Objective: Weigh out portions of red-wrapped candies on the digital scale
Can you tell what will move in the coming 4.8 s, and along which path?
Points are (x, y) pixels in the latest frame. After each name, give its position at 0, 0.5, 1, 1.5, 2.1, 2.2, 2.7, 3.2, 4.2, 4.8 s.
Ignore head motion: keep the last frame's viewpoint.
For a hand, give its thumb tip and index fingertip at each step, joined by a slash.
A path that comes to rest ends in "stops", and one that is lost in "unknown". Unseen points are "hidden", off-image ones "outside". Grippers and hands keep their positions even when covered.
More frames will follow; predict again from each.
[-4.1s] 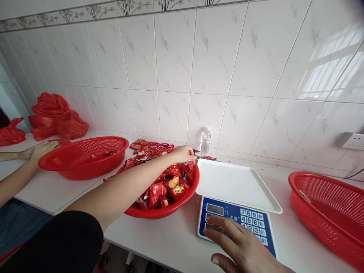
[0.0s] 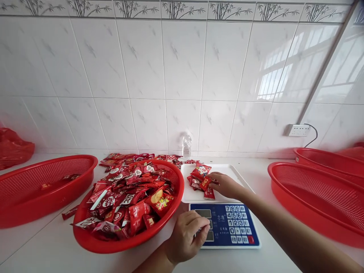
dark red candy packet: (195, 183) (195, 183) (195, 183) (195, 183) (195, 183) (195, 183) (195, 183) (195, 183) (194, 174) (196, 170)
narrow red candy packet: (215, 183) (215, 183) (215, 183) (215, 183) (231, 177) (232, 176) (246, 171) (301, 196) hidden hidden
maroon candy with white lettering: hidden hidden hidden (194, 209) (198, 211) (198, 211) (198, 211) (198, 213) (203, 221) (202, 221)
left hand: (206, 228)/(211, 227) (204, 229)/(207, 230) (203, 224)/(205, 230) (201, 211)/(205, 209) (205, 214)/(210, 212) (205, 214)/(210, 211) (205, 215)/(210, 212) (205, 216)/(211, 214) (208, 224)/(214, 222) (208, 226)/(213, 223)
right hand: (211, 184)/(206, 176) (171, 184)/(170, 181) (165, 176)/(167, 175) (201, 204)/(198, 208) (202, 183)/(201, 180) (202, 179)/(203, 179) (244, 158)/(247, 164) (285, 173)/(291, 173) (196, 179)/(199, 175) (197, 171)/(200, 169)

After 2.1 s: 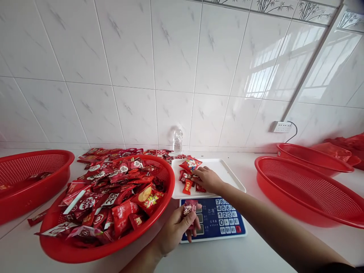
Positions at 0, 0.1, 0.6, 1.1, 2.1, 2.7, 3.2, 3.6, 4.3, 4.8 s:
dark red candy packet: (185, 177) (185, 177) (185, 177) (185, 177) (185, 171) (187, 166) (188, 170) (229, 152) hidden hidden
narrow red candy packet: (221, 172) (223, 171) (235, 166) (282, 188) hidden hidden hidden hidden hidden hidden
maroon candy with white lettering: (189, 209) (189, 208) (189, 208) (189, 211) (194, 217) (194, 217) (193, 215) (194, 217) stops
left hand: (196, 212)/(200, 208) (196, 211)/(200, 207) (196, 213)/(201, 209) (196, 214)/(202, 211) (199, 222)/(205, 218) (199, 224)/(204, 219) (198, 221)/(204, 218) (199, 224)/(205, 219) (200, 225)/(206, 220) (200, 228)/(206, 222)
right hand: (193, 179)/(192, 176) (193, 176)/(194, 175) (234, 154)/(236, 160) (269, 167)/(275, 167) (187, 176)/(190, 171) (188, 168)/(191, 166) (186, 174)/(189, 171) (227, 156)/(230, 157) (205, 179)/(197, 172) (225, 169)/(217, 167)

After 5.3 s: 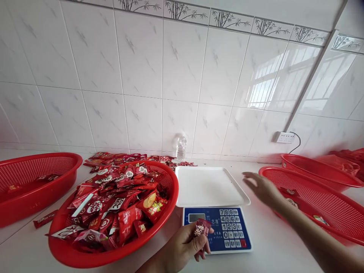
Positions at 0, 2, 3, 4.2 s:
maroon candy with white lettering: (200, 228) (214, 190) stops
red candy packet with gold lettering: hidden hidden (214, 186) (222, 192)
left hand: (206, 236)/(212, 237) (166, 202)/(168, 198) (195, 178)/(196, 171) (215, 192)/(215, 193)
right hand: (245, 181)/(242, 177) (210, 206)/(204, 202) (212, 201)/(207, 198) (201, 224)/(193, 223)

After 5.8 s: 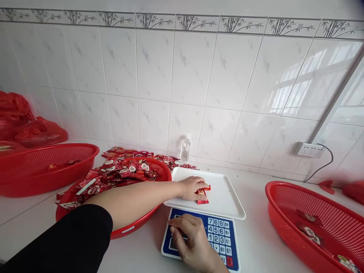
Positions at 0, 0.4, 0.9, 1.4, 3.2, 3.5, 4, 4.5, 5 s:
red candy with white label: hidden hidden hidden hidden hidden (148, 180) (172, 171) hidden hidden
left hand: (207, 199)/(210, 188) (169, 177)/(168, 177) unknown

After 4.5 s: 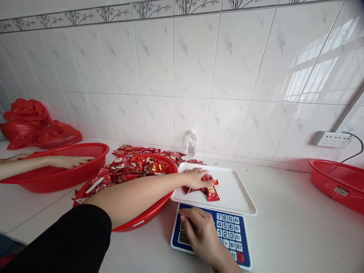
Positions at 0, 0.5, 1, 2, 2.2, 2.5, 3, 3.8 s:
left hand: (215, 186)/(208, 172) (207, 173)/(206, 163) (183, 226)/(188, 226) (183, 227)/(189, 225) (184, 228)/(189, 226) (185, 228)/(189, 226) (187, 230)/(192, 230) (187, 235)/(191, 235)
right hand: (185, 219)/(177, 217) (184, 220)/(175, 217) (198, 194)/(196, 183) (201, 175)/(201, 176) (203, 172)/(202, 175) (237, 163)/(236, 165) (293, 191)/(297, 191) (186, 180)/(188, 171)

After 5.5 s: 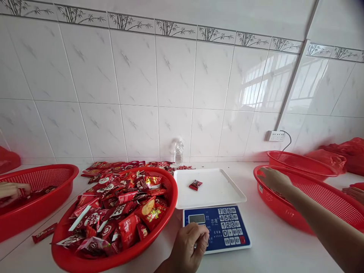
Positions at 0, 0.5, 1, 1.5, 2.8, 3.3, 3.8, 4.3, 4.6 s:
red and black candy: (196, 184) (192, 189) (186, 185) (200, 194) stops
flat bright red snack packet: hidden hidden hidden hidden hidden hidden (160, 185) (190, 188) (193, 190)
left hand: (205, 237)/(209, 240) (204, 236)/(208, 240) (206, 238)/(209, 242) (206, 236)/(209, 240) (168, 213)/(170, 202) unknown

